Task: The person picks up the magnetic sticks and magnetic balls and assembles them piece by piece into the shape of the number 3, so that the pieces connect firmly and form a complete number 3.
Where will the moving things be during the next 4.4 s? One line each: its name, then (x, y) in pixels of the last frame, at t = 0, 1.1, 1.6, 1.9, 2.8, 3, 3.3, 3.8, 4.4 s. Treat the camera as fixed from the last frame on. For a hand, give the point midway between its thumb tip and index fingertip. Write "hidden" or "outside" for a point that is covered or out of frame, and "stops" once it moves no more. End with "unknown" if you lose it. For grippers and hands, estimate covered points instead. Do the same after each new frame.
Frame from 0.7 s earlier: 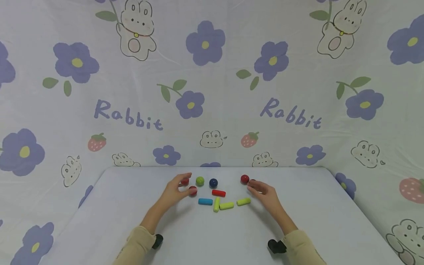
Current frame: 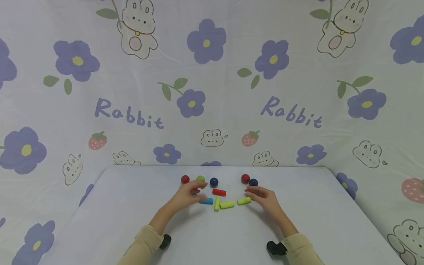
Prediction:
light blue magnetic stick: (207, 201) (207, 199) (208, 200) (208, 201) (207, 199) (210, 200) (215, 204) (224, 212) (227, 221)
left hand: (211, 185) (211, 192) (210, 194) (210, 194) (208, 193) (211, 195) (216, 198) (223, 204) (226, 211)
right hand: (247, 185) (256, 175) stops

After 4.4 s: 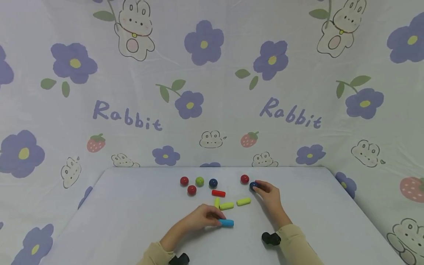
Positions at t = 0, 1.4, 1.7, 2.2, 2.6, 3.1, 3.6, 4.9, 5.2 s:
light blue magnetic stick: (226, 222) (224, 212) (223, 215) stops
dark blue magnetic ball: (254, 186) (254, 186) (254, 186) (255, 189) (255, 192) (248, 197) (239, 208) (234, 215) (233, 215)
right hand: (255, 179) (256, 179) (255, 179) (256, 181) (257, 184) (249, 189) (241, 198) (236, 205) (235, 206)

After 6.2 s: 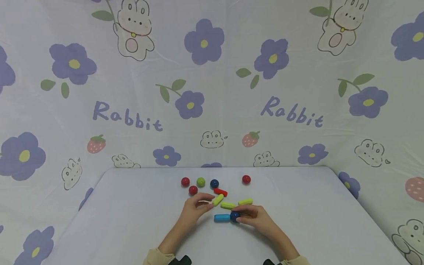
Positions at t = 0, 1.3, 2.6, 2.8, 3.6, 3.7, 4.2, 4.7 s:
red magnetic ball: (193, 190) (193, 190) (196, 193) (196, 193) (204, 204) (205, 206) (207, 211) (208, 216)
left hand: (217, 195) (202, 182) (202, 186) (203, 187) (209, 196) (210, 197) (212, 203) (212, 207)

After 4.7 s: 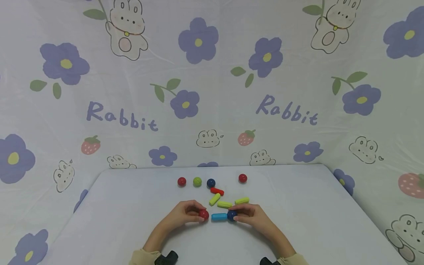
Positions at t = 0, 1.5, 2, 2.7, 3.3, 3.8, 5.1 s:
yellow-green magnetic stick: (242, 200) (242, 200) (242, 200) (242, 200) (242, 200) (242, 200) (230, 202)
left hand: (208, 206) (211, 209) (216, 206) (227, 208) stops
right hand: (234, 205) (233, 204) (233, 204) (234, 205) (234, 202) (236, 192) (231, 194)

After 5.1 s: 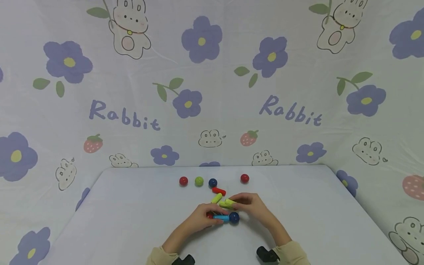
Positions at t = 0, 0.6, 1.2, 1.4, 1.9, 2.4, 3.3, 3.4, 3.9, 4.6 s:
yellow-green magnetic stick: (232, 202) (220, 202) (218, 198) (222, 199) (229, 201) (234, 202) (234, 205) stops
yellow-green magnetic stick: (225, 205) (221, 200) (218, 195) stops
right hand: (233, 195) (222, 194) (221, 191) (225, 192) (231, 193) (236, 193) (237, 195) (237, 195) (237, 194) (243, 181)

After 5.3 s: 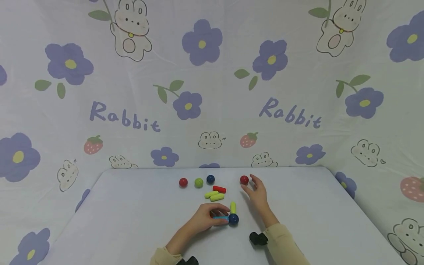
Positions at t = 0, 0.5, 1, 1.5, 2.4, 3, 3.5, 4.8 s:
red magnetic ball: (244, 180) (244, 180) (244, 184) (236, 194) (234, 198) stops
right hand: (247, 176) (245, 175) (245, 178) (238, 186) (236, 189) (236, 189) (236, 189) (231, 178)

